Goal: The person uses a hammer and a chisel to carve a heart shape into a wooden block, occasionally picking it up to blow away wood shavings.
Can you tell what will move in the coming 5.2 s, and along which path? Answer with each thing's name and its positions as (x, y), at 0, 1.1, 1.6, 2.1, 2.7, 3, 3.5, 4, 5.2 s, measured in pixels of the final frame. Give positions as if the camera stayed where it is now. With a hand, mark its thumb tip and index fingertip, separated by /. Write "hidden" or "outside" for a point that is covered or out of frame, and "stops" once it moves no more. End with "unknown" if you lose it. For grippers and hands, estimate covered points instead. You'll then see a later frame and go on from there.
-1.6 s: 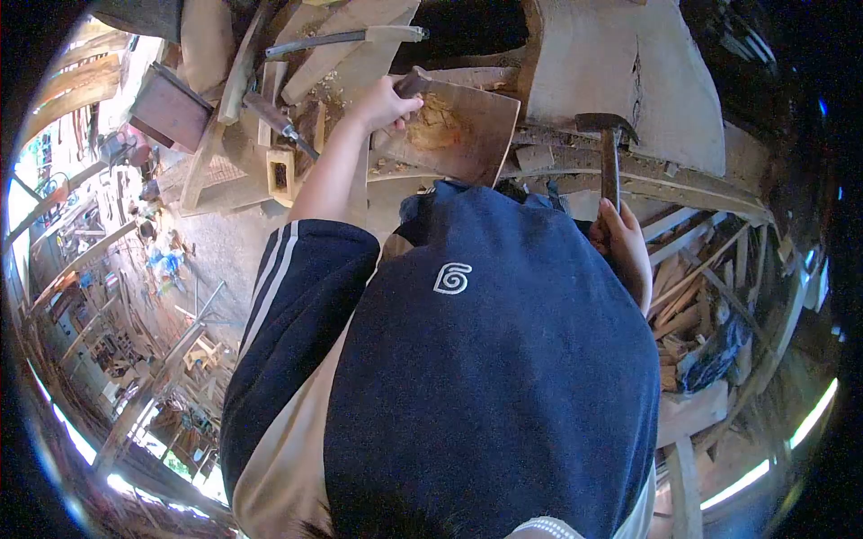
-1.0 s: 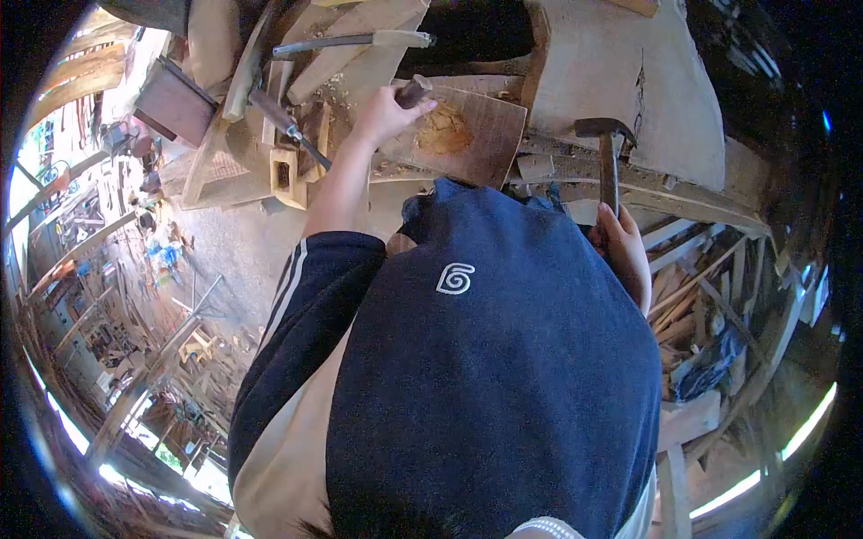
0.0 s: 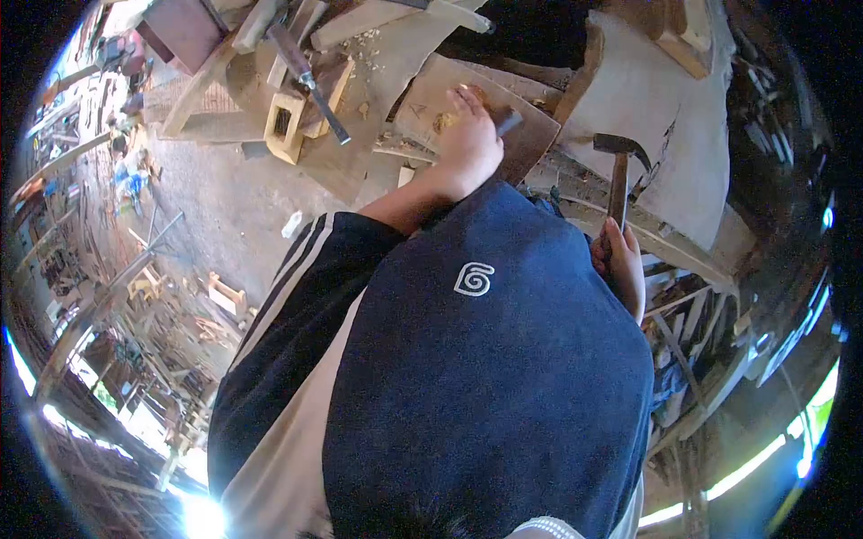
claw hammer with wooden handle: (618, 193) (614, 181) (612, 180) (612, 179) (611, 174) (609, 167) (609, 159) (606, 162) (612, 144)
chisel with dark wooden handle: (485, 137) (454, 158) (384, 99) (394, 54) (394, 49) (395, 46) (389, 49) (329, 108) (312, 258)
left hand: (497, 139)/(461, 90) (471, 152)/(464, 101) (420, 80)/(406, 78) (401, 11)/(389, 2) (369, 8)/(359, 11) (380, 6)/(370, 6) (369, 6)/(354, 5) (295, 79)/(297, 90) (295, 247)/(291, 249)
right hand: (609, 218)/(607, 230) (606, 208)/(604, 222) (606, 208)/(602, 221) (605, 206)/(603, 220) (603, 202)/(603, 213) (605, 196)/(604, 208) (603, 188)/(600, 204) (600, 194)/(600, 209) (606, 172)/(619, 166)

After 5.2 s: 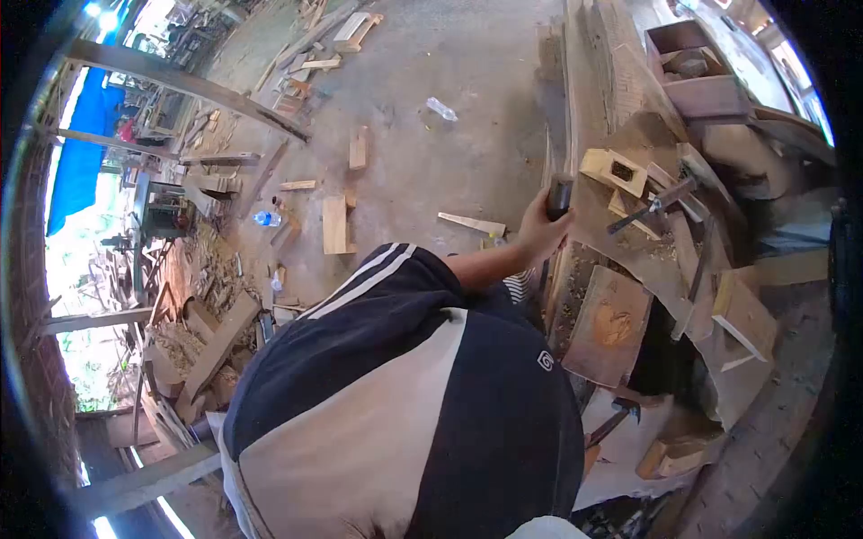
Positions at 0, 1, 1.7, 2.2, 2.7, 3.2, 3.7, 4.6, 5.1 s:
claw hammer with wooden handle: (607, 427) (615, 423) (619, 421) (716, 371) (737, 318) (774, 309) (750, 295) (747, 290) (746, 302)
chisel with dark wooden handle: (556, 218) (674, 264) (683, 280) (681, 271) (679, 274) (683, 285) (679, 284) (664, 283) (657, 278)
left hand: (573, 207)/(564, 197) (692, 262)/(690, 248) (701, 284)/(704, 265) (699, 271)/(698, 250) (697, 275)/(698, 255) (699, 289)/(702, 265) (696, 288)/(700, 268) (682, 280)/(679, 267) (678, 269)/(671, 258)
right hand: (590, 428)/(588, 434) (601, 430)/(591, 440) (605, 426)/(593, 437) (700, 393)/(700, 389) (729, 336)/(724, 341) (761, 322)/(753, 331) (749, 301)/(746, 313) (747, 286)/(743, 300) (745, 300)/(740, 313)

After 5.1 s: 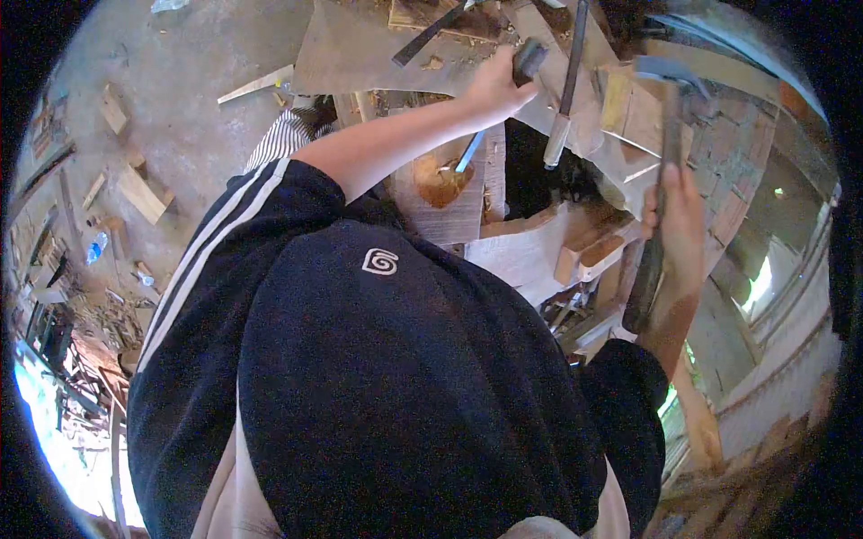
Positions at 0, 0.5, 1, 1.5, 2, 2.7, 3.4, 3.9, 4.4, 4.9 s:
claw hammer with wooden handle: (670, 164) (639, 178) (640, 179) (663, 124) (624, 116) (649, 100) (633, 78) (611, 103) (589, 274) (442, 304)
chisel with dark wooden handle: (502, 102) (508, 93) (483, 98) (490, 100) (486, 93) (484, 86) (483, 92) (488, 100) (471, 94) (432, 96)
left hand: (536, 86)/(520, 69) (542, 79)/(522, 57) (515, 79)/(491, 48) (521, 85)/(497, 50) (512, 79)/(488, 48) (507, 62)/(486, 32) (511, 74)/(487, 53) (513, 82)/(490, 54) (502, 76)/(483, 58) (441, 45)/(430, 50)
right hand: (668, 164)/(659, 176) (640, 186)/(628, 194) (635, 190)/(622, 191) (653, 138)/(657, 105) (635, 118)/(640, 88) (637, 76)/(631, 89) (606, 62)/(603, 61) (602, 78)/(608, 65) (580, 283)/(570, 291) (429, 325)/(420, 334)

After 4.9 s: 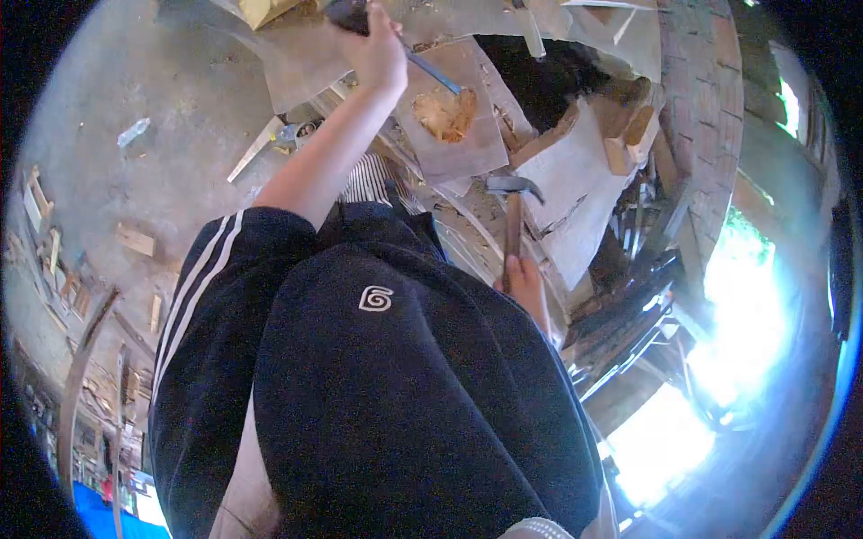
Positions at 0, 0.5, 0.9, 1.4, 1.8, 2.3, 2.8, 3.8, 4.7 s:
claw hammer with wooden handle: (514, 229) (494, 217) (504, 214) (558, 210) (578, 216) (602, 243) (641, 271) (654, 293) (637, 284)
chisel with dark wooden handle: (396, 49) (397, 87) (405, 108) (397, 141) (554, 124) (749, 183) (748, 187) (661, 278) (668, 238)
wooden block with carved heart: (445, 115) (453, 136) (444, 160) (445, 159) (608, 192) (728, 255) (722, 256) (666, 197) (670, 220)
left hand: (375, 6)/(370, 15) (375, 54)/(350, 53) (414, 80)/(397, 76) (412, 124)/(401, 114) (584, 132)/(566, 105) (764, 203)/(764, 181) (754, 209)/(756, 189) (653, 285)/(689, 263) (665, 261)/(676, 227)
right hand: (511, 255)/(507, 269) (493, 237)/(490, 251) (507, 234)/(502, 243) (554, 226)/(547, 236) (573, 229)/(565, 235) (594, 250)/(585, 253) (621, 277)/(625, 268) (638, 281)/(641, 273) (626, 273)/(627, 261)

